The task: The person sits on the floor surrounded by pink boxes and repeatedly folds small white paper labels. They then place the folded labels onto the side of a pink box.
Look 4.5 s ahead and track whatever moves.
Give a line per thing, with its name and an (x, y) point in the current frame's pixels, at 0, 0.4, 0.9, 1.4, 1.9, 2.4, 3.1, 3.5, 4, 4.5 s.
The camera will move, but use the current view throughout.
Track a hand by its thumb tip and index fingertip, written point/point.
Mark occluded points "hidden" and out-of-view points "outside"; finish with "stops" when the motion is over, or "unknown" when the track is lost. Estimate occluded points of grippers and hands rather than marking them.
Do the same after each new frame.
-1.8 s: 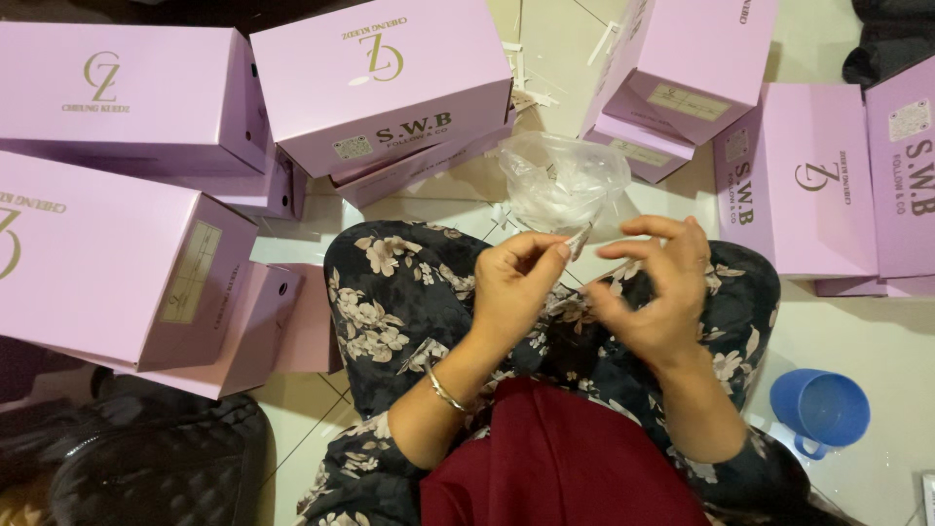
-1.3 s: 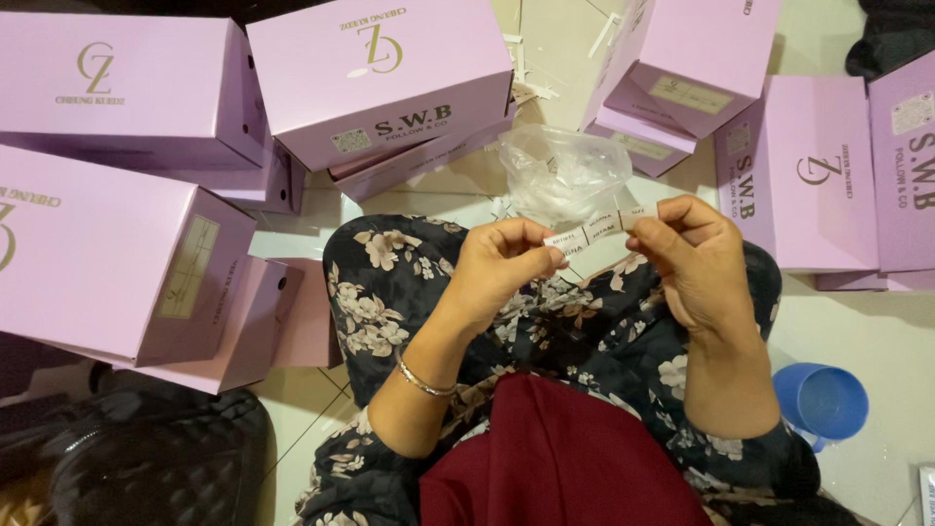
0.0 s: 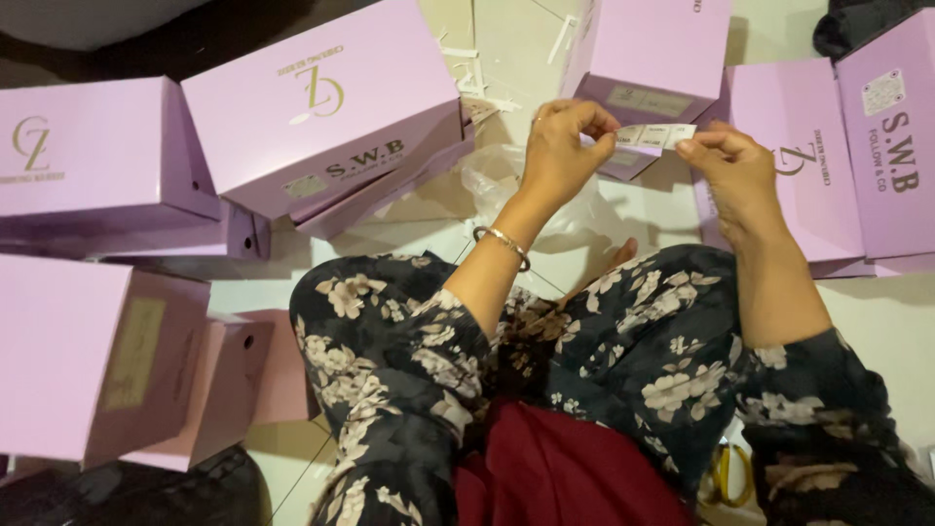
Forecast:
small white printed label: (653, 137) (648, 106) (686, 211) (599, 357) (582, 308) (577, 305) (570, 304) (566, 300) (560, 294) (561, 289)
pink shoe box: (646, 53) (656, 45) (659, 172) (579, 324) (555, 298) (551, 295) (547, 295) (539, 295) stops
left hand: (620, 128)/(623, 121) (625, 84)/(624, 83) (603, 225)/(603, 216) (526, 375)/(525, 366) (526, 327)/(522, 320) (526, 316)/(521, 314) (516, 312)/(512, 317) (514, 306)/(507, 301) (503, 299)/(498, 296) (512, 303)/(505, 304)
right hand: (674, 131)/(678, 126) (667, 112)/(671, 107) (734, 222)/(739, 219) (653, 358)/(660, 346) (628, 305)/(634, 293) (623, 304)/(636, 292) (614, 306)/(631, 294) (608, 304)/(622, 294) (604, 295)/(620, 292) (608, 286)/(627, 285)

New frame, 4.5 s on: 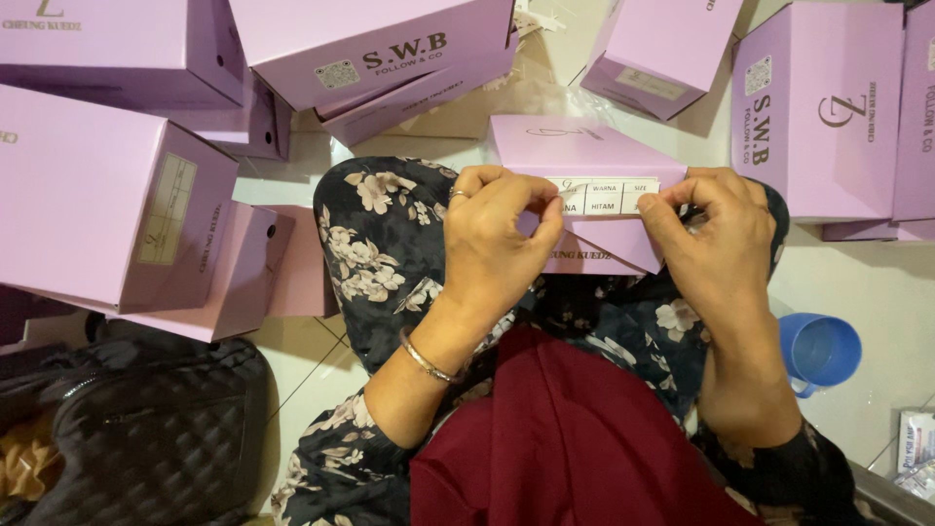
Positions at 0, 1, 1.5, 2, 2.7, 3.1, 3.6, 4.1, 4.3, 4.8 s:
small white printed label: (603, 197) (602, 198) (604, 199) (603, 202) (603, 201) (605, 200) (605, 195) (584, 212) stops
pink shoe box: (584, 187) (585, 188) (586, 188) (585, 189) (586, 188) (586, 187) (587, 184) (569, 168) stops
left hand: (555, 202)/(550, 199) (557, 197)/(550, 199) (558, 202)/(550, 200) (552, 196)/(544, 199) (556, 197)/(541, 199) (560, 196)/(541, 201) (561, 194)/(541, 199) (549, 200)/(523, 147) (533, 217)/(518, 169) (546, 215)/(514, 146)
right hand: (647, 204)/(665, 206) (640, 208)/(661, 220) (642, 205)/(665, 217) (640, 209)/(662, 212) (638, 211)/(662, 212) (640, 208)/(667, 217) (640, 197)/(711, 125) (621, 213)/(630, 172) (634, 216)/(634, 177) (615, 219)/(632, 170)

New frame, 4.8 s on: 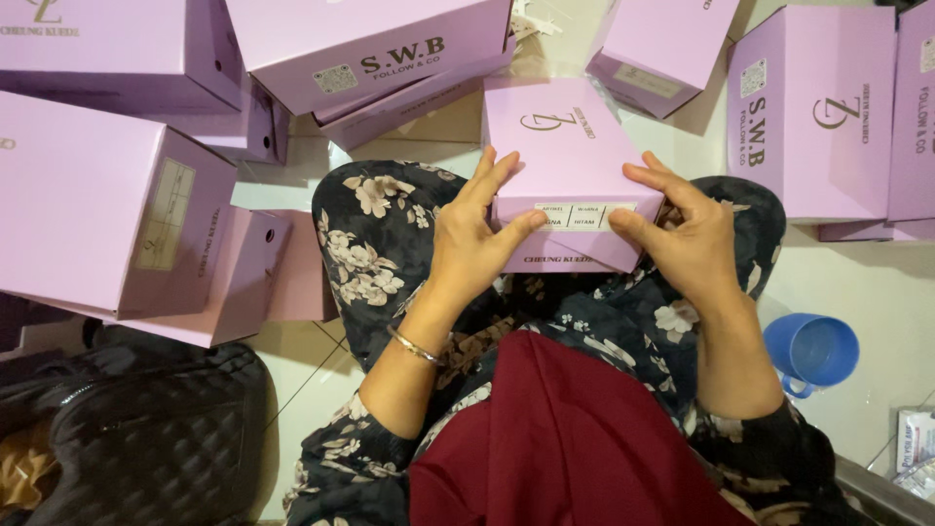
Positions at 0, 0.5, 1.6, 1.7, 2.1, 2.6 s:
small white printed label: (584, 216) (586, 215) (735, 297) (809, 293) (922, 187) (865, 198)
pink shoe box: (565, 169) (568, 171) (688, 154) (743, 145) (906, 97) (894, 88)
left hand: (544, 218)/(512, 149) (553, 225)/(491, 143) (628, 303)/(627, 202) (652, 324)/(659, 219) (520, 257)/(523, 207) (449, 256)/(448, 217)
right hand: (613, 221)/(629, 173) (608, 229)/(632, 169) (751, 302)/(815, 254) (831, 283)/(898, 249) (911, 205)/outside (886, 197)/outside

